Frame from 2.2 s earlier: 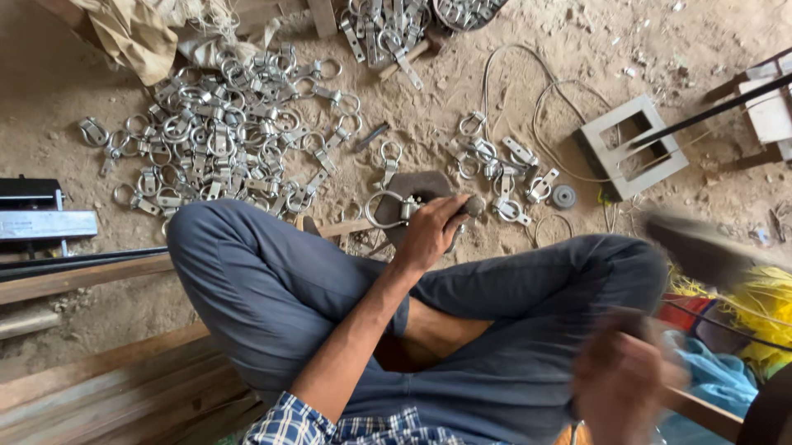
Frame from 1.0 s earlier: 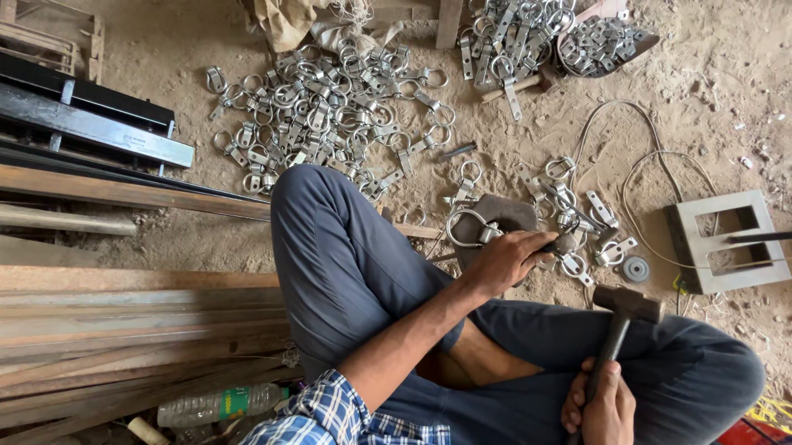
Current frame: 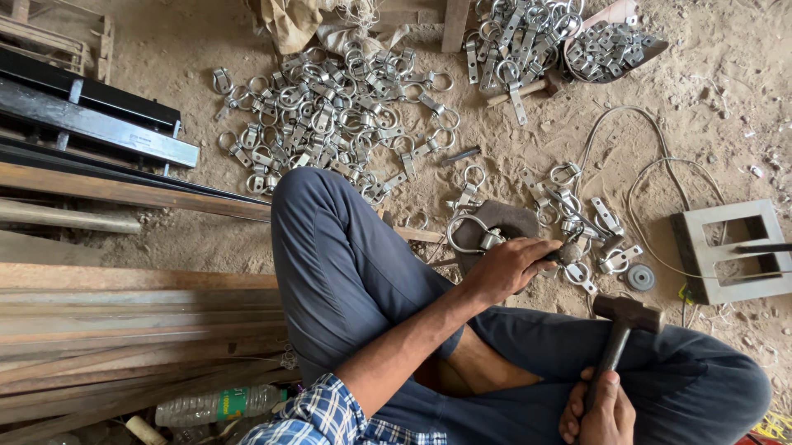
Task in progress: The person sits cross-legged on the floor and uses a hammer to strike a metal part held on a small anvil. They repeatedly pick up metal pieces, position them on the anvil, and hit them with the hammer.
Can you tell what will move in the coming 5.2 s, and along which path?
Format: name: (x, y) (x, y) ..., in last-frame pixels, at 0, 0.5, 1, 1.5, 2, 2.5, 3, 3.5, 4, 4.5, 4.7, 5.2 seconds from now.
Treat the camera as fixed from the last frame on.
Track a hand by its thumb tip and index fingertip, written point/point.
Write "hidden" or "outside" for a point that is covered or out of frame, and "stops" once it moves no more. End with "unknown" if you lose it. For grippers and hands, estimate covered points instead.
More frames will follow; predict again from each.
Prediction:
hammer: (615, 344) (612, 344) (612, 344) (612, 343) (613, 343) (590, 297) (683, 301) (622, 291) (603, 344) (602, 338) (599, 335) (603, 342)
steel punch: (559, 253) (560, 254) (559, 255) (559, 255) (558, 254) (555, 260) (540, 259) (546, 256) (548, 259) (554, 261) (539, 247) (518, 249)
left hand: (554, 268)/(560, 244) (551, 267)/(559, 246) (553, 268)/(560, 246) (553, 268)/(561, 246) (553, 267)/(560, 246) (557, 269)/(562, 248) (539, 268)/(544, 246) (544, 268)/(549, 248) (544, 269)/(551, 248) (543, 270)/(552, 251) (535, 260)/(549, 248) (524, 269)/(522, 257)
right hand: (615, 374)/(584, 374) (611, 373)/(581, 375) (612, 373)/(581, 374) (610, 371)/(579, 375) (609, 372)/(579, 375) (584, 334)/(586, 350) (622, 335)/(620, 354) (597, 343)/(586, 348) (589, 369)/(569, 376) (580, 360)/(566, 371) stops

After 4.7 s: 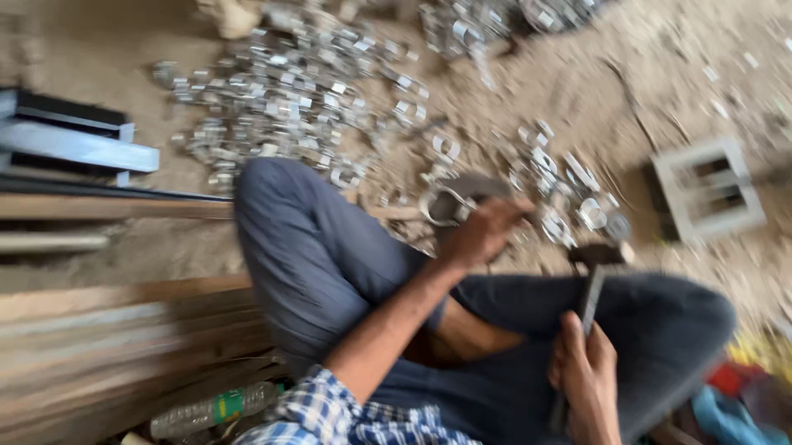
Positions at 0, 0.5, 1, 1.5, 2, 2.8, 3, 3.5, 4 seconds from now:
hammer: (592, 294) (595, 301) (597, 300) (600, 300) (669, 296) (606, 332) (611, 324) (604, 315) (602, 311)
steel punch: (525, 213) (503, 217) (504, 214) (515, 217) (530, 221) (502, 213) (507, 207) (521, 221) (521, 222)
left hand: (522, 227)/(534, 213) (511, 236)/(507, 225) (526, 220)/(526, 210) (534, 223)/(533, 210) (536, 231)/(533, 209) (517, 222)/(517, 209) (527, 215)/(527, 203) (525, 231)/(529, 210) (527, 230)/(530, 211)
right hand: (571, 317)/(564, 340) (575, 319)/(564, 339) (579, 318)/(566, 338) (581, 318)/(568, 339) (648, 345)/(611, 345) (597, 362)/(567, 360) (606, 356)/(573, 352) (600, 354)/(573, 346) (602, 350)/(573, 345)

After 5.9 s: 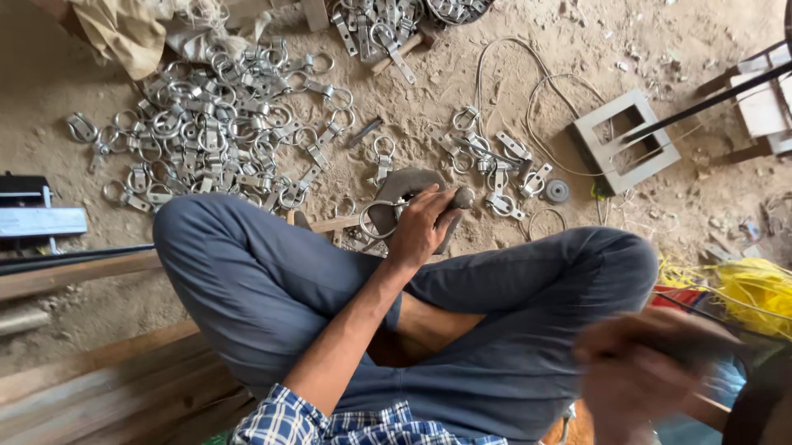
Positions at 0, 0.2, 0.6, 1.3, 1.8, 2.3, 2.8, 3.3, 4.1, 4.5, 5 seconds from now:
hammer: (681, 346) (558, 230) (585, 283) (565, 283) (533, 272) (487, 263) (538, 276) (536, 268) (724, 376) (528, 269) (547, 286)
steel punch: (457, 201) (464, 202) (448, 198) (437, 203) (455, 210) (447, 235) (424, 197) (434, 210) (461, 208) (448, 224) (383, 214)
left hand: (463, 212)/(458, 189) (466, 212)/(462, 189) (460, 205)/(456, 197) (456, 205)/(451, 194) (459, 214)/(457, 192) (461, 226)/(458, 206) (445, 197)/(440, 185) (457, 209)/(453, 193) (459, 215)/(458, 194) (446, 227)/(452, 206) (394, 225)/(388, 216)
right hand: (622, 334)/(613, 319) (538, 290)/(539, 290) (577, 319)/(544, 302) (572, 289)/(541, 284) (530, 285)/(511, 288) (504, 273)/(501, 288) (547, 289)/(521, 288) (548, 280)/(522, 282) (687, 358)/(637, 338) (523, 295)/(512, 300) (546, 304)/(526, 312)

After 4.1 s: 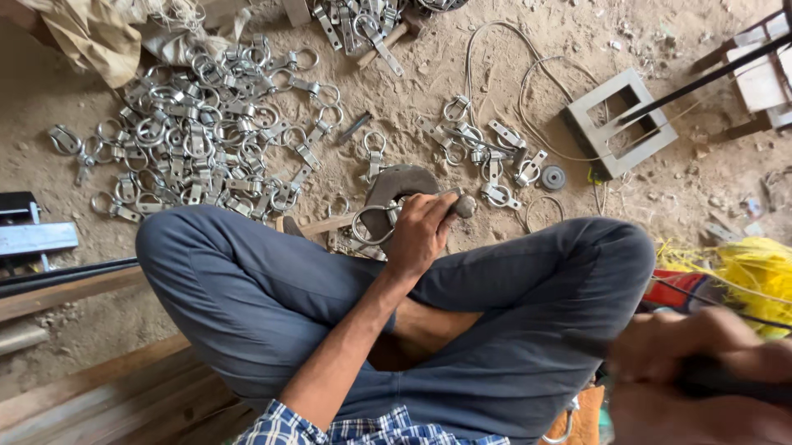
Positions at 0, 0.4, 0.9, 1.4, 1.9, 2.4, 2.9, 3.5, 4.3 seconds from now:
hammer: (730, 377) (527, 270) (548, 286) (553, 283) (548, 282) (546, 283) (525, 280) (695, 358) (556, 276)
steel punch: (458, 209) (445, 226) (379, 218) (407, 199) (413, 205) (438, 212) (457, 214) (460, 212) (421, 207)
left hand: (456, 216)/(455, 195) (443, 229)/(449, 208) (391, 229)/(385, 220) (427, 209)/(424, 201) (443, 211)/(439, 202) (454, 216)/(448, 200) (460, 223)/(457, 199) (459, 221)/(456, 201) (441, 210)/(437, 201)
right hand: (693, 360)/(641, 339) (524, 297)/(512, 301) (547, 304)/(527, 312) (552, 299)/(531, 306) (549, 299)/(526, 306) (547, 298)/(525, 306) (529, 300)/(515, 310) (496, 271)/(497, 271) (562, 291)/(536, 300)

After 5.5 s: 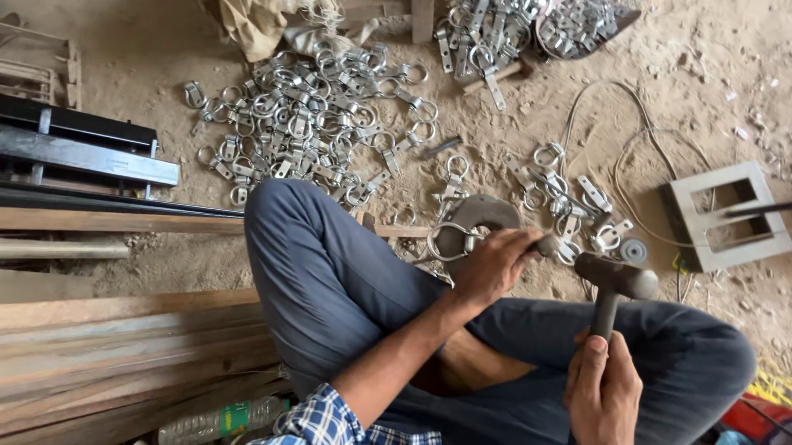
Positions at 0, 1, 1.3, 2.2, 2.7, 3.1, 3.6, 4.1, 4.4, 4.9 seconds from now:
hammer: (605, 309) (631, 309) (609, 340) (607, 320) (618, 322) (615, 313) outside (615, 342) (631, 347) (626, 335)
steel punch: (540, 247) (534, 250) (527, 246) (546, 256) (541, 255) (549, 261) (546, 261) (537, 260) (505, 251) (515, 255)
left hand: (539, 255)/(540, 233) (536, 254)/(535, 237) (533, 251)/(534, 233) (543, 270)/(543, 247) (543, 272)/(546, 247) (552, 270)/(551, 247) (544, 273)/(544, 253) (536, 270)/(537, 248) (531, 259)/(529, 246) (532, 267)/(530, 248)
right hand: (597, 337)/(577, 345) (610, 333)/(597, 347) (622, 354)/(584, 357) (613, 339)/(578, 344) (624, 353)/(589, 352) (602, 338)/(601, 348) (637, 361)/(648, 359) (615, 364)/(586, 368) (633, 368)/(596, 369) (622, 360)/(591, 359)

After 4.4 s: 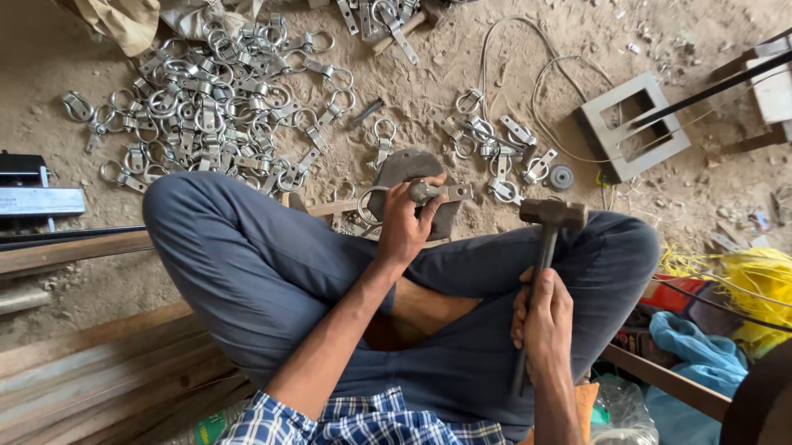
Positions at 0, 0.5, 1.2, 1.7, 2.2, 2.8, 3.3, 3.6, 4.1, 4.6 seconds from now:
hammer: (546, 253) (543, 245) (505, 229) (533, 215) (552, 221) (506, 237) (487, 205) (484, 199) (477, 199) (465, 204)
steel punch: (421, 195) (434, 197) (463, 197) (465, 193) (447, 202) (348, 163) (349, 173) (347, 170) (338, 173) (349, 167)
metal ring with strap bracket: (391, 200) (391, 200) (391, 200) (391, 200) (391, 200) (391, 200) (410, 198) (411, 194) (406, 192) (407, 186)
left hand: (446, 197)/(442, 185) (451, 205)/(445, 187) (469, 208)/(466, 184) (465, 205)/(465, 180) (453, 209)/(452, 187) (360, 174)/(380, 171) (359, 173)/(370, 184) (356, 170)/(368, 183) (350, 171)/(359, 180) (378, 177)/(368, 179)
right hand: (549, 271)/(522, 282) (543, 268)/(518, 275) (504, 256)/(506, 260) (548, 261)/(538, 264) (539, 245)/(519, 260) (484, 254)/(487, 248) (464, 229)/(470, 213) (463, 228)/(470, 212) (455, 222)/(457, 202) (448, 232)/(452, 215)

